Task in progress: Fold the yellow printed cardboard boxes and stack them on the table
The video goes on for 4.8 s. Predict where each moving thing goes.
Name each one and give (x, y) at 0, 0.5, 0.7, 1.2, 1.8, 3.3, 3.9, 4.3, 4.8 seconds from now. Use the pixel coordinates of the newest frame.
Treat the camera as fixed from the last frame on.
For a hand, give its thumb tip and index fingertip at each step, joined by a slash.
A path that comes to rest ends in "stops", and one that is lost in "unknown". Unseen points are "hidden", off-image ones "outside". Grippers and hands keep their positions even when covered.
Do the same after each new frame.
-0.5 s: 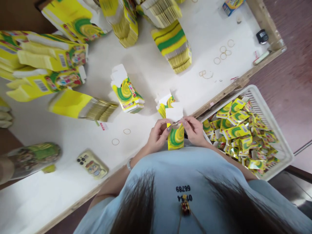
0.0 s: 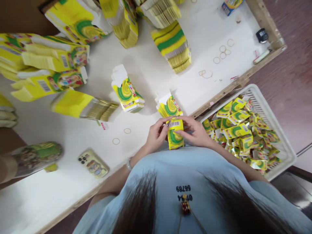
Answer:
white plastic basket of boxes: (245, 133) (245, 133) (245, 133) (245, 133) (245, 133) (243, 133) (249, 137) (246, 140) (251, 139)
yellow printed cardboard box: (175, 134) (178, 136) (176, 138) (243, 131) hidden hidden hidden hidden hidden
left hand: (169, 125)/(175, 120) (172, 127)/(176, 122) (170, 127)/(173, 120) (216, 127)/(223, 117) (239, 143)/(251, 136) (209, 107)/(206, 104) (210, 108)/(208, 106) (209, 106)/(208, 105) (210, 107)/(209, 104)
right hand: (177, 135)/(174, 121) (179, 137)/(175, 121) (181, 138)/(175, 126) (237, 133)/(246, 126) (241, 151)/(254, 154) (258, 169)/(259, 171) (264, 171)/(263, 172) unknown

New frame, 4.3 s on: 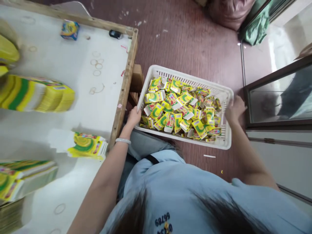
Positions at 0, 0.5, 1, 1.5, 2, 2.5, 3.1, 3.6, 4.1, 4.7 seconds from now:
white plastic basket of boxes: (184, 107) (184, 104) (183, 107) (186, 111) (188, 110) (191, 116) (173, 115) stops
yellow printed cardboard box: (87, 144) (87, 144) (87, 144) (87, 144) (87, 144) (87, 144) (88, 151) (42, 162) (94, 156) (119, 182)
left hand: (139, 109)/(140, 108) (140, 109)/(140, 106) (141, 106)/(141, 103) (142, 108)/(141, 106) (142, 109)/(141, 108) (140, 114)/(140, 111) (63, 137)/(61, 144) (13, 169)/(46, 162) (110, 170)/(86, 154) (117, 184)/(116, 165)

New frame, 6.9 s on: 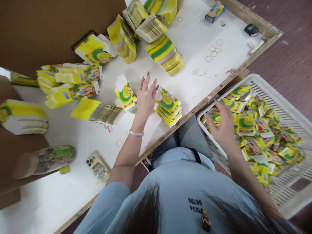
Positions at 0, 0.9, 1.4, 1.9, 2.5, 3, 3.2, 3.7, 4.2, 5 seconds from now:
yellow printed cardboard box: (167, 101) (182, 132) (185, 146) (188, 152) (187, 152) hidden hidden hidden hidden hidden
yellow printed cardboard box: hidden (168, 108) (168, 108) (168, 108) (168, 108) (167, 106) (169, 98) (189, 115) (186, 136) (182, 150)
left hand: (157, 88)/(159, 85) (180, 134)/(182, 127) (180, 144)/(178, 130) (180, 142)/(187, 134) (179, 141)/(187, 130) (156, 92)/(154, 95) (156, 90)/(157, 88) (183, 136)/(175, 103) unknown
right hand: (206, 116)/(213, 101) (189, 125)/(189, 123) (189, 141)/(187, 136) (190, 153)/(187, 141) (189, 148)/(183, 138) (237, 121)/(253, 108) (198, 112)/(203, 98) (185, 117)/(178, 105) (190, 130)/(193, 125) (182, 149)/(180, 137)

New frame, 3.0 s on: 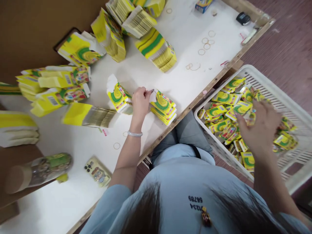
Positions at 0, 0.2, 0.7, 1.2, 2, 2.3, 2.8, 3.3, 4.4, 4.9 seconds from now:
yellow printed cardboard box: (163, 104) (165, 96) (186, 113) (184, 134) (181, 148) (181, 148) hidden hidden hidden hidden
yellow printed cardboard box: hidden hidden (162, 108) (162, 108) (162, 108) (162, 108) (162, 105) (177, 119) (182, 126) (190, 122)
left hand: (151, 90)/(149, 93) (150, 88)/(151, 86) (181, 134)/(170, 101) unknown
right hand: (234, 115)/(249, 100) (195, 108)/(199, 94) (182, 115)/(174, 102) (188, 128)/(191, 122) (181, 147)/(178, 135) (186, 142)/(178, 134) (236, 114)/(252, 97) (179, 119)/(179, 109) (182, 123)/(184, 117) (191, 124)/(184, 115)

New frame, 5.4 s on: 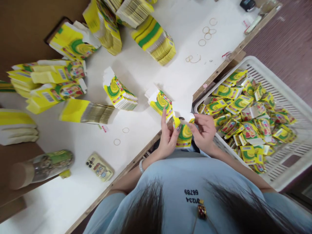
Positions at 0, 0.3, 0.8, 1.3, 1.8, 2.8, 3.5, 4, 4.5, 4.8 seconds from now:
yellow printed cardboard box: (184, 131) (186, 142) (185, 143) (184, 143) hidden hidden hidden hidden hidden hidden
yellow printed cardboard box: (161, 103) (161, 103) (161, 103) (161, 103) (161, 99) (182, 121) (181, 145) (181, 142) (237, 114) (251, 112)
yellow printed cardboard box: hidden hidden hidden hidden hidden (161, 102) (161, 102) (161, 102) (163, 102) (162, 95)
left hand: (178, 129)/(171, 111) (181, 137)/(183, 134) (179, 135)/(186, 129) (177, 135)/(185, 121) (149, 81)/(149, 85) (179, 122)/(181, 116) (171, 133)/(182, 124) (173, 133)/(179, 121) (157, 89)/(147, 82) (149, 82)/(151, 82)
right hand: (188, 124)/(191, 119) (188, 130)/(186, 134) (187, 141)/(185, 130) (189, 139)/(181, 130) (224, 109)/(231, 95) (188, 111)/(189, 111) (184, 147)/(180, 134) (181, 141)/(176, 128) (233, 108)/(237, 100) (197, 107)/(204, 90)

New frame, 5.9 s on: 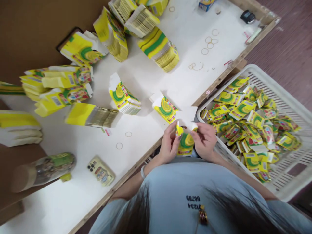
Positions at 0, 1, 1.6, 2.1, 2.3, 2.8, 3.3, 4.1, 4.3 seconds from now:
yellow printed cardboard box: (186, 138) (186, 147) (186, 148) (193, 145) hidden hidden hidden hidden hidden
yellow printed cardboard box: (165, 109) (165, 109) (165, 109) (165, 109) (167, 109) (172, 104) (194, 111) (183, 136) (182, 145)
left hand: (178, 137)/(173, 121) (178, 140)/(183, 128) (178, 140)/(184, 129) (171, 124)/(171, 110) (160, 94)/(151, 87) (154, 97)/(158, 88) (189, 139)/(186, 112) (179, 136)/(174, 118) (178, 144)/(179, 130)
right hand: (191, 130)/(192, 126) (186, 148)/(182, 133) (185, 151)/(180, 137) (201, 133)/(194, 127) (235, 116)/(245, 106) (173, 110)/(176, 91) (190, 116)/(182, 105) (188, 128)/(191, 117) (186, 137)/(183, 135)

